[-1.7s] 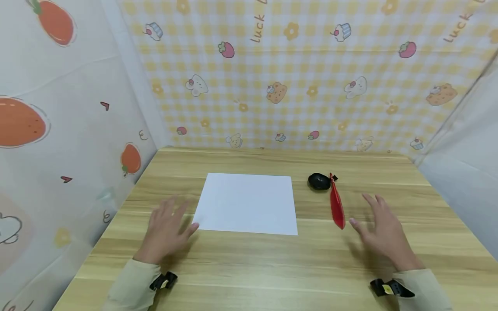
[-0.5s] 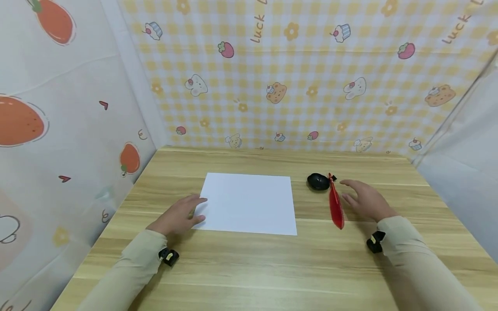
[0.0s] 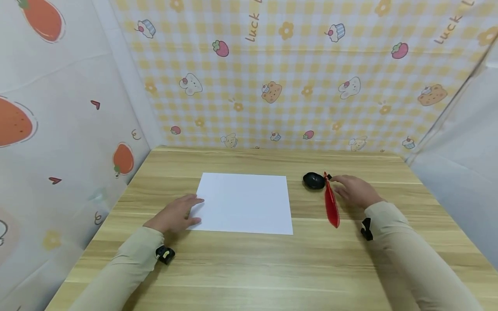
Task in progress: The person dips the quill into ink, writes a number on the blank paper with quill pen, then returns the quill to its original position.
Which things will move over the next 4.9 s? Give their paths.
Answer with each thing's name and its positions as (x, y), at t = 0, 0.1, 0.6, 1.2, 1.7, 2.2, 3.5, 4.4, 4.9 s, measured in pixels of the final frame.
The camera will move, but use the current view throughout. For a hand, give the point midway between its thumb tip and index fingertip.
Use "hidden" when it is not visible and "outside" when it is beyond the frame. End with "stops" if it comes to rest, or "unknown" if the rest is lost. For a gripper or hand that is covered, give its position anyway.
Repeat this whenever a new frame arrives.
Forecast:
red feather quill pen: (331, 201) (331, 201) (331, 201) (331, 202) (332, 203) (332, 204) (332, 198) (332, 189) (336, 182)

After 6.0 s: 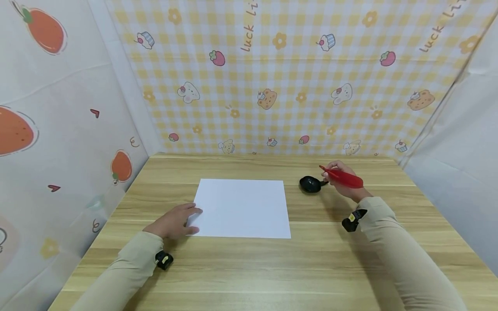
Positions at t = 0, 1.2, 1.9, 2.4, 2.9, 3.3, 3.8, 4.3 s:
red feather quill pen: (342, 177) (348, 169) (347, 167) (346, 170) (344, 174) (339, 172) stops
right hand: (325, 173) (326, 172) (325, 170) (321, 174) (318, 176) (317, 180) stops

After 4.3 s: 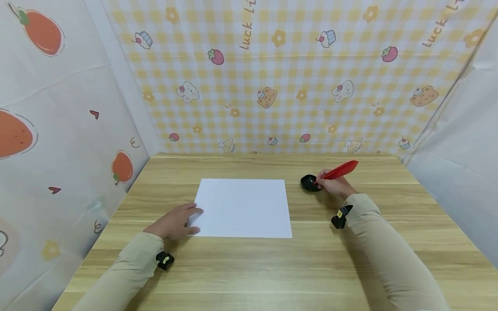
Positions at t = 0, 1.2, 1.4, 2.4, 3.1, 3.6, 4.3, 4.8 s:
red feather quill pen: (338, 172) (339, 171) (339, 170) (332, 169) (323, 169) (319, 170) (313, 170) (306, 171)
right hand: (316, 181) (316, 179) (315, 178) (309, 178) (300, 178) (296, 178) (290, 179) (284, 179)

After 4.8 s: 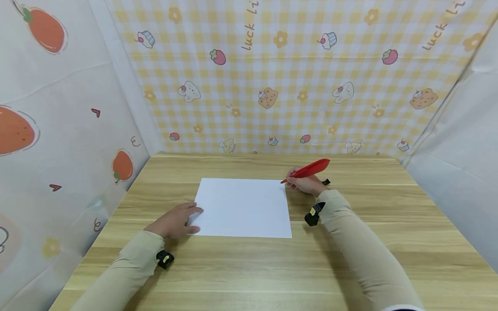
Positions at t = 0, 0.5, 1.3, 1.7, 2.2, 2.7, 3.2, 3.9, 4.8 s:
red feather quill pen: (307, 171) (304, 171) (297, 173) (294, 173) (291, 174) (287, 173) (281, 173) (273, 173) (265, 173)
right hand: (285, 179) (281, 180) (275, 181) (273, 182) (269, 183) (266, 182) (259, 183) (252, 182) (245, 181)

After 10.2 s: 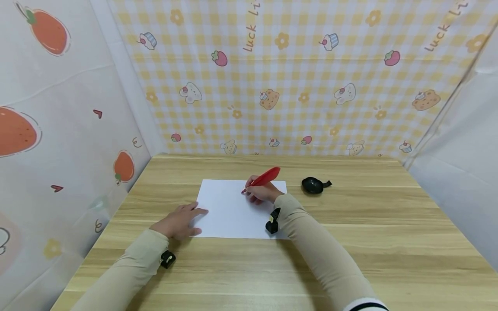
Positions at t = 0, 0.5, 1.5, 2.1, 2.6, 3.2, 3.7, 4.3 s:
right hand: (243, 190) (242, 192) (242, 194) (242, 197) (242, 198) (242, 201) (243, 203) (244, 205)

